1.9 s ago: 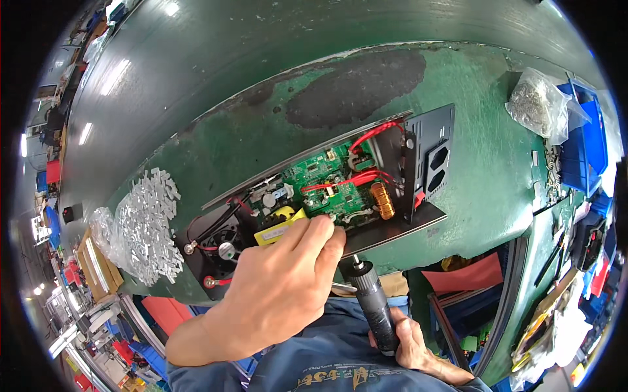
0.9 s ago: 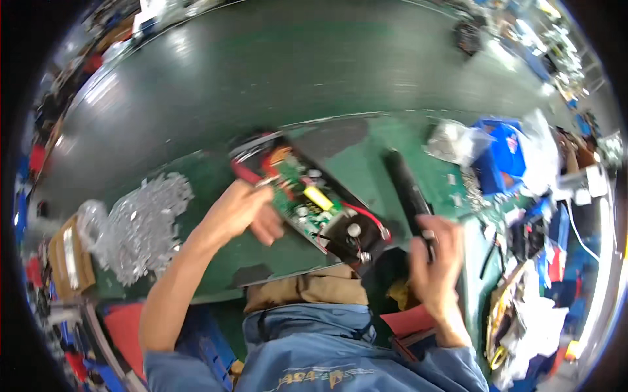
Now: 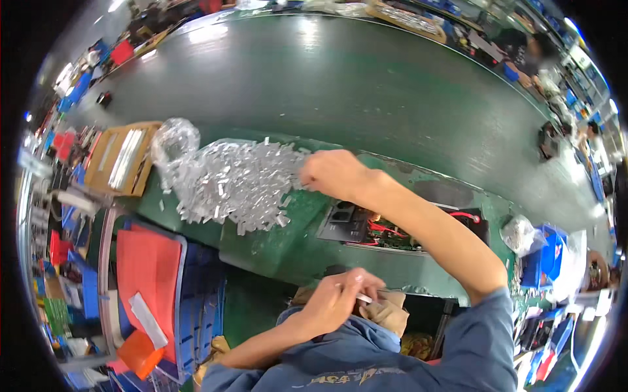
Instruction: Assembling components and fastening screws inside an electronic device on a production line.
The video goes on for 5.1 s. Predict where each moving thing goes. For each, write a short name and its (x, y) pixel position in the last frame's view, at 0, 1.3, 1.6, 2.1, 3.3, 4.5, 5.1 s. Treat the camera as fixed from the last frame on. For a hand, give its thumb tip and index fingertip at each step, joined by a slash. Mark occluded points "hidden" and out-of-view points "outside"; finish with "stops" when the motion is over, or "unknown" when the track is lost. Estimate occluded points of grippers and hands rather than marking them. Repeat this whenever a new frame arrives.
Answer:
open black inverter chassis with circuit board: (397, 229) (397, 229) (397, 229) (397, 229) (397, 229) (386, 239) (392, 158)
black electric screwdriver: hidden (481, 250) (480, 251) (454, 298) (394, 317) (388, 321) (429, 320)
metal tweezers: (361, 297) (388, 241) (394, 249) hidden (398, 253) (400, 281) (400, 210)
small metal clip: hidden (412, 262) (417, 245) hidden hidden hidden hidden
left hand: (357, 274)/(373, 285) (395, 247)/(391, 237) (393, 252)/(397, 243) (397, 255)/(410, 247) (399, 252)/(406, 246) (385, 264)/(400, 253) (403, 179)/(403, 170)
right hand: (308, 186)/(307, 182) (413, 268)/(412, 256) (480, 275)/(490, 266) (439, 323)/(448, 316) (412, 335)/(381, 330) (412, 335)/(381, 331) (440, 334)/(423, 324)

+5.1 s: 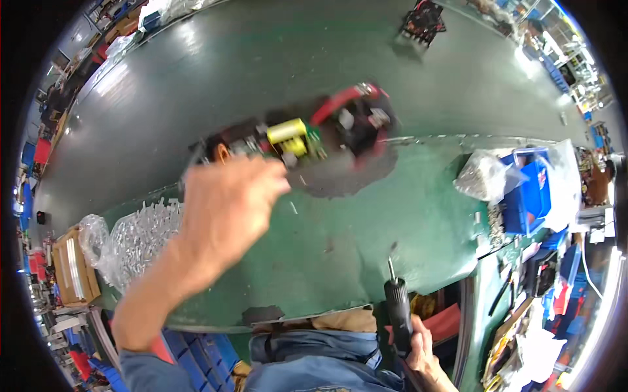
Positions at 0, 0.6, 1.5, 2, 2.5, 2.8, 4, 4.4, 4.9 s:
open black inverter chassis with circuit board: (289, 139) (109, 157) stops
open black inverter chassis with circuit board: (423, 24) (423, 24) (366, 108) (314, 247) (301, 263) (301, 268) (320, 253) (312, 251) (312, 251)
black electric screwdriver: (399, 316) (439, 212) stops
metal tweezers: (302, 217) (284, 142) (259, 200) (244, 240) (262, 217) (268, 222) (292, 238) (277, 238) (167, 301)
left hand: (280, 186)/(273, 174) (279, 130)/(275, 119) (283, 141)/(280, 127) (254, 238)/(250, 225) (256, 215)/(256, 205) (278, 286)/(266, 275) (282, 232)/(279, 220) (275, 237)/(272, 224) (123, 294)/(186, 260)
right hand: (412, 336)/(395, 319) (424, 84)/(430, 79) (418, 145)/(425, 155) (361, 298)/(369, 295) (359, 304)/(368, 304) (396, 257)/(393, 247) (388, 266)/(400, 256) (502, 190)/(503, 184) (495, 178)/(495, 170)

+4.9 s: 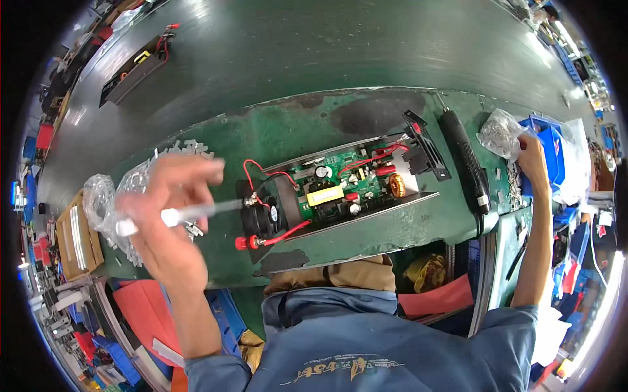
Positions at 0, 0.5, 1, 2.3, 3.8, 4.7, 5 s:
black electric screwdriver: (465, 160) (465, 160) (465, 160) (468, 159) (354, 297) stops
metal tweezers: (186, 213) (258, 239) (305, 220) (312, 226) (307, 232) (306, 236) (312, 238)
left hand: (133, 193)/(216, 172) (240, 228)/(287, 233) (318, 230)/(315, 212) (317, 226)/(316, 217) (319, 229)/(319, 212) (316, 233)/(317, 216) (320, 237)/(322, 214)
right hand: (513, 147)/(514, 140) (473, 207)/(469, 204) (359, 239)/(355, 231) (478, 208)/(496, 192) (379, 314)/(347, 314) (382, 309)/(345, 310) (383, 309)/(347, 311)

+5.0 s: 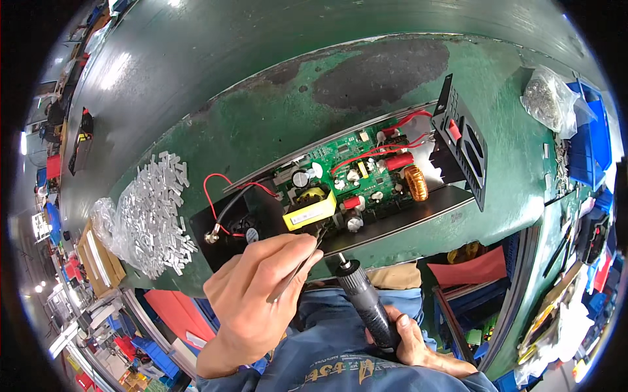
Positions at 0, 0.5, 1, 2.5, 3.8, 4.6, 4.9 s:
black electric screwdriver: (368, 304) (369, 303) (370, 303) (525, 198) (529, 181) (533, 177) (533, 177)
metal tweezers: (297, 269) (298, 269) (300, 267) (301, 252) (302, 255) (312, 323) (334, 337)
small metal clip: hidden hidden hidden hidden hidden (365, 265) (384, 281)
left hand: (312, 259)/(305, 240) (308, 255)/(306, 240) (308, 255)/(310, 237) (308, 250)/(306, 235) (305, 253)/(307, 238) (327, 312)/(320, 308) (347, 326)/(349, 328)
right hand: (401, 318)/(364, 312) (403, 317)/(365, 314) (403, 316)/(367, 315) (510, 234)/(521, 220) (517, 215)/(530, 199) (392, 262)/(362, 245) (394, 263)/(369, 263)

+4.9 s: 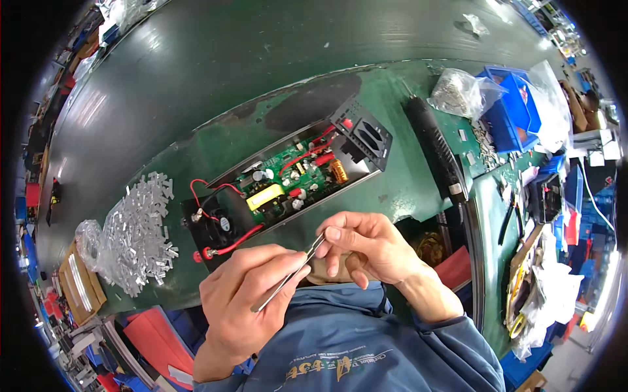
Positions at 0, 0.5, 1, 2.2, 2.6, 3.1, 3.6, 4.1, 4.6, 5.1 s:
black electric screwdriver: (437, 149) (437, 149) (437, 149) (437, 149) (425, 207) (337, 289) (331, 285) stops
metal tweezers: (289, 274) (270, 245) (264, 245) (243, 231) (254, 227) (254, 231) stops
small metal clip: (323, 235) (329, 236) (321, 234) (282, 213) hidden hidden hidden hidden hidden hidden
left hand: (299, 272)/(295, 256) (274, 254)/(266, 236) (266, 252)/(258, 235) (248, 234)/(242, 223) (257, 229)/(252, 222) stops
right hand: (331, 226)/(315, 235) (336, 232)/(326, 224) (329, 233)/(318, 228) (471, 166)/(483, 152) (422, 236)/(434, 221) (356, 310)/(350, 293) (358, 303)/(342, 294) (363, 295)/(338, 302) stops

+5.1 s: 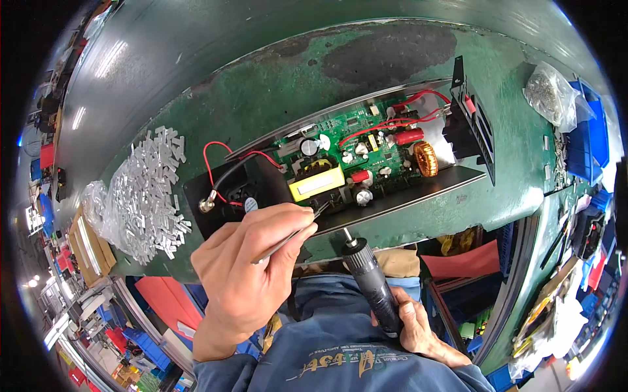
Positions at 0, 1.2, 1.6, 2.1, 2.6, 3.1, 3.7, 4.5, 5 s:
open black inverter chassis with circuit board: (345, 164) (345, 164) (345, 164) (345, 164) (345, 164) (344, 167) (333, 152) stops
black electric screwdriver: (373, 285) (370, 288) (370, 289) (370, 289) (369, 289) (372, 288) (506, 222) (520, 149) (520, 149)
metal tweezers: (290, 234) (289, 242) (293, 245) (300, 243) (298, 245) (269, 253) (199, 256) hidden hidden
left hand: (302, 228)/(297, 218) (302, 234)/(298, 224) (304, 236)/(300, 226) (307, 236)/(307, 227) (304, 239)/(303, 228) (297, 251)/(304, 223) (199, 217)/(187, 213) (186, 161)/(175, 155) (168, 217)/(164, 218)
right hand: (404, 305)/(371, 299) (403, 303)/(366, 300) (397, 308)/(367, 295) (399, 304)/(367, 290) (402, 307)/(366, 299) (400, 300)/(370, 293) (492, 257)/(488, 234) (457, 190)/(469, 176) (411, 239)/(415, 222)

